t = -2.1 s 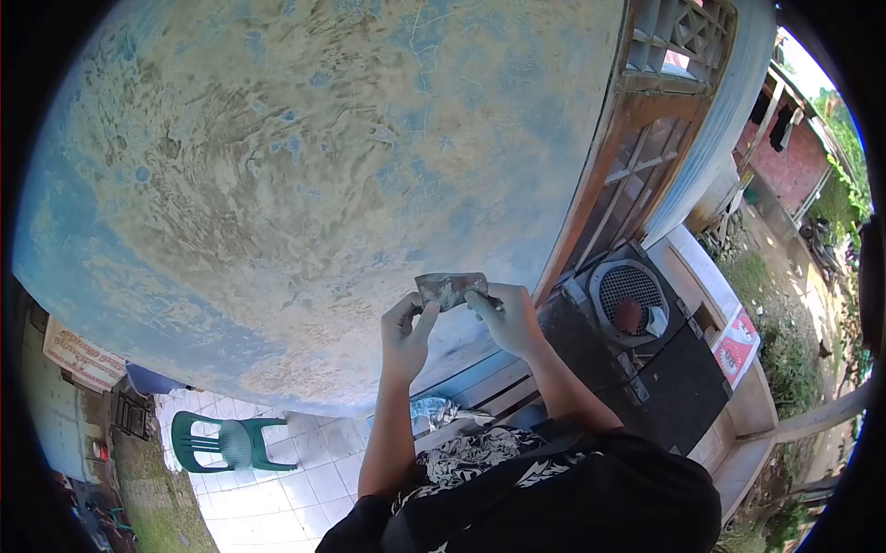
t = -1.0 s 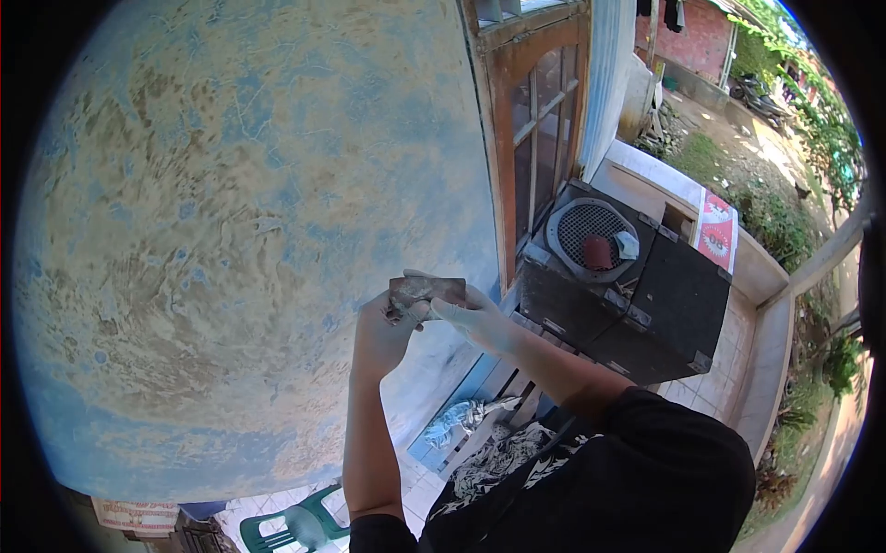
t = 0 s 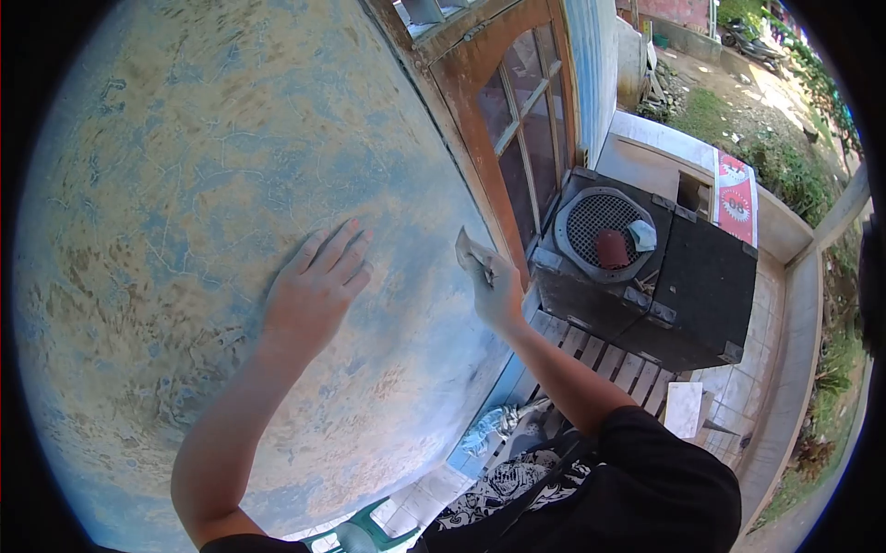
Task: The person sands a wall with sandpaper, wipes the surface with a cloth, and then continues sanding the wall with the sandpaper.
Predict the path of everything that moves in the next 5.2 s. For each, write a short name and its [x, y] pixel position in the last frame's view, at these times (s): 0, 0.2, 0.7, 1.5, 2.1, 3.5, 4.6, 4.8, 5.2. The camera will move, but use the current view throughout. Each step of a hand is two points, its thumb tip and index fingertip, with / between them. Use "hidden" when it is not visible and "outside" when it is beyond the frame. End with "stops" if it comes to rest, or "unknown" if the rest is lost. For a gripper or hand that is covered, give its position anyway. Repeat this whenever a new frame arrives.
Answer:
folded sheet of sandpaper: [471, 254] [459, 219] [425, 233] [428, 241] [396, 292] [439, 250] [414, 258] [448, 239] [433, 257]
left hand: [348, 282]/[359, 262] [349, 259]/[362, 238] [356, 246]/[369, 225] [355, 249]/[364, 224] [355, 249]/[365, 226] [364, 265]/[381, 232] stops
right hand: [471, 253]/[469, 240] [448, 221]/[450, 198] [427, 241]/[425, 214] [426, 260]/[423, 227] [413, 295]/[388, 285] [431, 263]/[426, 241] [420, 268]/[418, 241] [442, 243]/[446, 217] [422, 264]/[419, 245]

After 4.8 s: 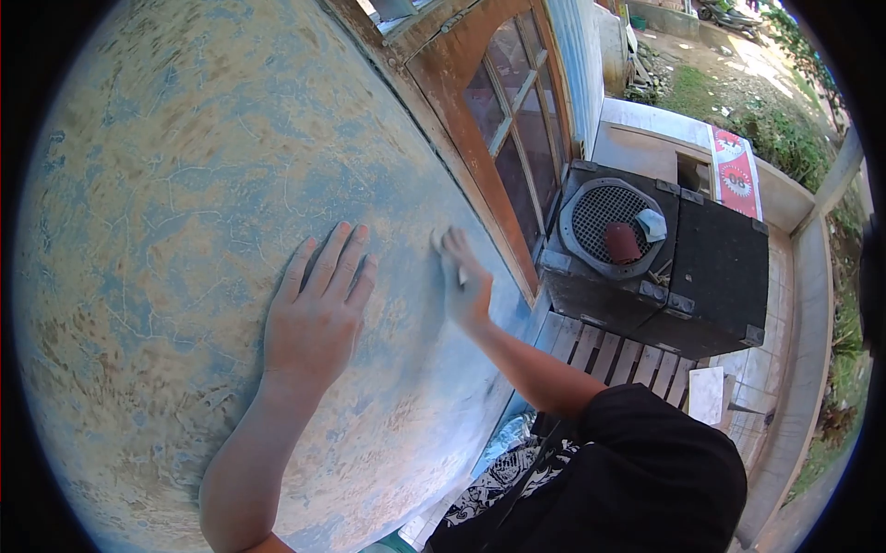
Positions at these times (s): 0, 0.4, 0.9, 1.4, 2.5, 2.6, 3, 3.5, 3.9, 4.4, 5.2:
folded sheet of sandpaper: [448, 256] [435, 277] [460, 243] [466, 235] [409, 259] [400, 302] [406, 275] [404, 263] [433, 225] [421, 233] [428, 257]
right hand: [443, 261]/[444, 232] [424, 287]/[417, 266] [453, 251]/[456, 225] [458, 247]/[459, 223] [422, 266]/[407, 240] [419, 294]/[398, 275] [417, 280]/[399, 259] [424, 271]/[406, 253] [441, 237]/[430, 214] [433, 242]/[419, 223] [435, 262]/[427, 244]

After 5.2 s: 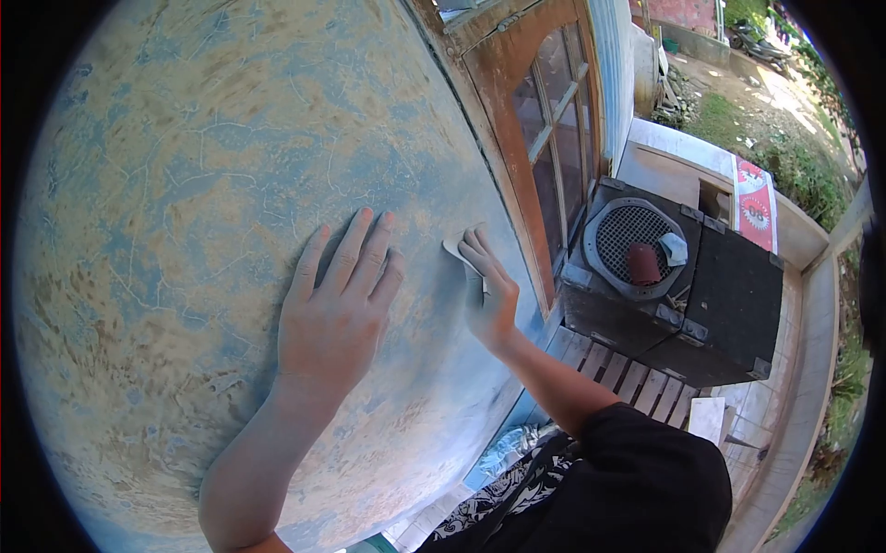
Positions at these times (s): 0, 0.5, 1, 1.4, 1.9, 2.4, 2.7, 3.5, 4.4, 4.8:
folded sheet of sandpaper: [462, 257] [459, 237] [455, 249] [484, 244] [475, 253] [448, 274] [483, 244] [449, 266] [432, 293] [413, 318]
left hand: [383, 291]/[390, 257] [380, 292]/[387, 259] [387, 296]/[396, 231] [392, 300]/[406, 239] [400, 305]/[415, 254] [398, 314]/[412, 261] [397, 312]/[410, 264] [387, 304]/[390, 258] [373, 299]/[381, 256] [373, 299]/[380, 255]
right hand: [469, 263]/[463, 243] [469, 244]/[459, 214] [466, 257]/[465, 229] [480, 251]/[482, 227] [472, 260]/[469, 238] [455, 283]/[445, 257] [481, 250]/[478, 226] [451, 268]/[439, 249] [439, 286]/[421, 272] [428, 316]/[402, 307]

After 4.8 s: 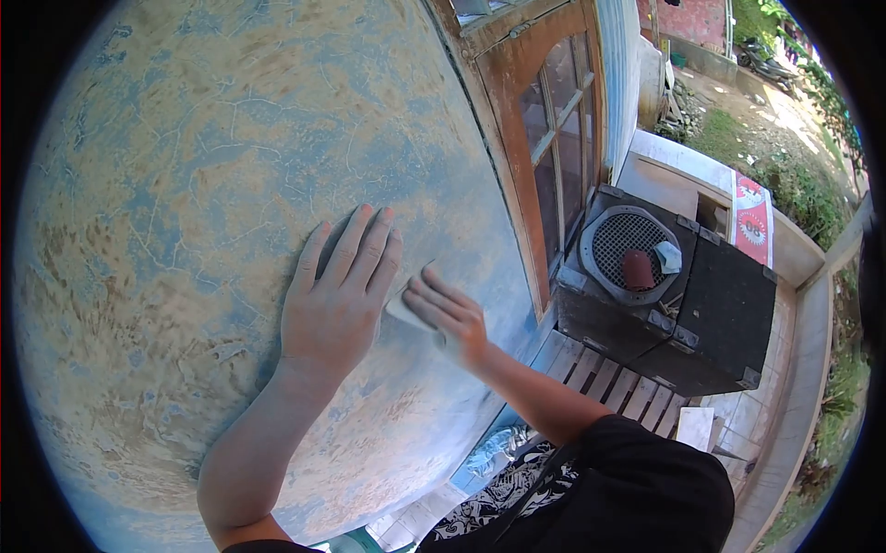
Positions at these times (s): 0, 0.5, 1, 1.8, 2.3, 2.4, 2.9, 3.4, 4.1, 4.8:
folded sheet of sandpaper: [414, 304] [413, 288] [429, 273] [430, 258] [422, 298] [433, 279] [428, 282] [442, 262] [461, 193] [362, 219]
left hand: [380, 279]/[389, 237] [346, 274]/[350, 230] [346, 292]/[346, 257] [402, 322]/[338, 291] [411, 348]/[336, 319] [411, 347]/[336, 318] [416, 341]/[337, 319] [417, 348]/[343, 321] [415, 326]/[334, 308] [396, 310]/[303, 280]
right hand: [428, 303]/[404, 292] [432, 287]/[403, 269] [458, 274]/[427, 248] [439, 265]/[423, 239] [436, 304]/[412, 293] [446, 279]/[422, 274] [442, 284]/[419, 278] [455, 273]/[433, 255] [451, 203]/[454, 176] [376, 238]/[350, 216]

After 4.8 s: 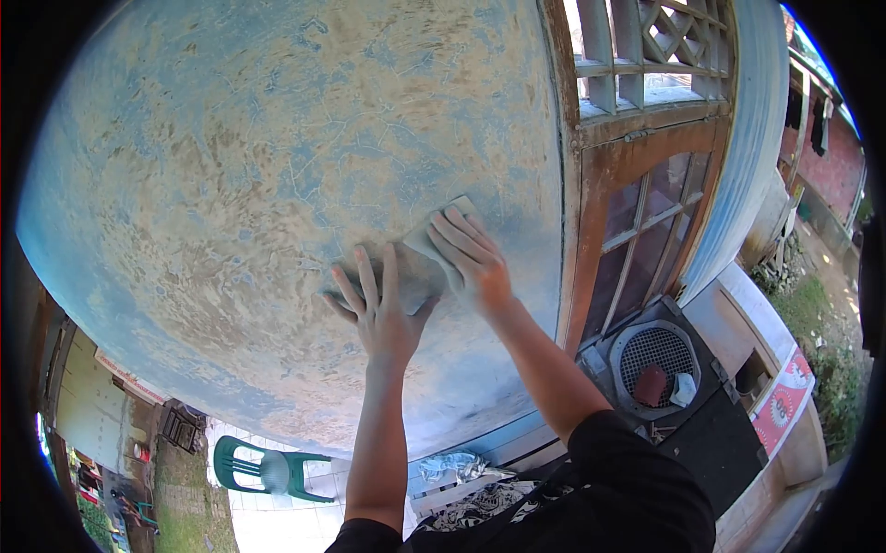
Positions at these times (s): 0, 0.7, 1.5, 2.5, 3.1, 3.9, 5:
folded sheet of sandpaper: [442, 232] [510, 248] [493, 240] [427, 180] [445, 192] [436, 177] [427, 174]
left hand: [435, 303]/[383, 250] [420, 296]/[357, 242] [441, 291]/[358, 247] [396, 277]/[321, 225] unknown
right hand: [445, 250]/[434, 227] [494, 252]/[496, 231] [496, 256]/[482, 241] [422, 198]/[404, 176] [445, 217]/[428, 191] [431, 201]/[415, 177] [428, 196]/[410, 169]

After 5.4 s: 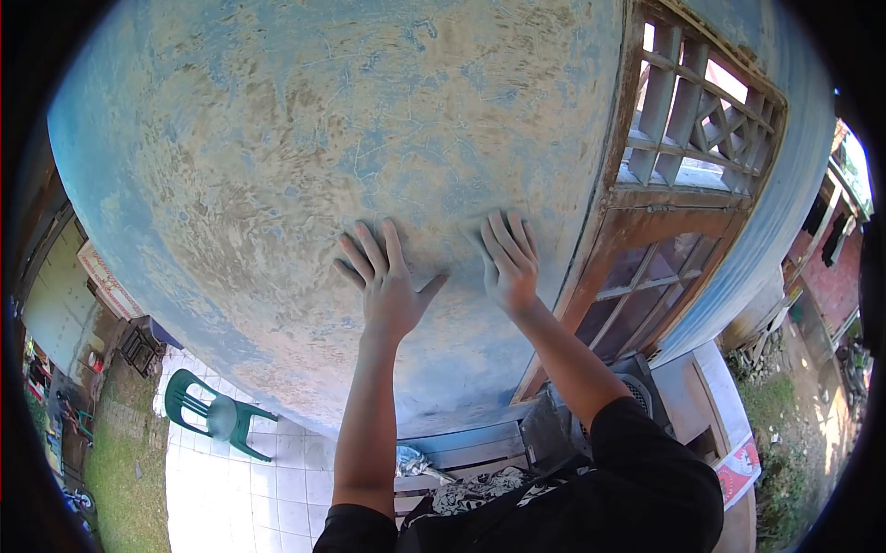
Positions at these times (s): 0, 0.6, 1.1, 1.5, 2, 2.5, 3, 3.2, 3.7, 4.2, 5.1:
folded sheet of sandpaper: [496, 238] [473, 208] [491, 238] [474, 214] [487, 227] [471, 198] [472, 220] [495, 201] [485, 180] [478, 227] [482, 222]
left hand: [443, 276]/[382, 223] [446, 275]/[382, 222] [445, 280]/[381, 226] [414, 248]/[381, 210] [408, 229]/[379, 194] [407, 232]/[379, 198] [407, 241]/[380, 207] [407, 241]/[380, 209] [405, 248]/[385, 215] [402, 224]/[379, 189] [402, 228]/[378, 194]
right hand: [489, 245]/[484, 224] [465, 218]/[453, 194] [485, 247]/[479, 226] [479, 226]/[465, 201] [489, 238]/[481, 216] [470, 218]/[460, 188] [469, 233]/[454, 214] [495, 218]/[478, 202] [482, 206]/[463, 186] [483, 234]/[469, 217] [484, 240]/[473, 217]

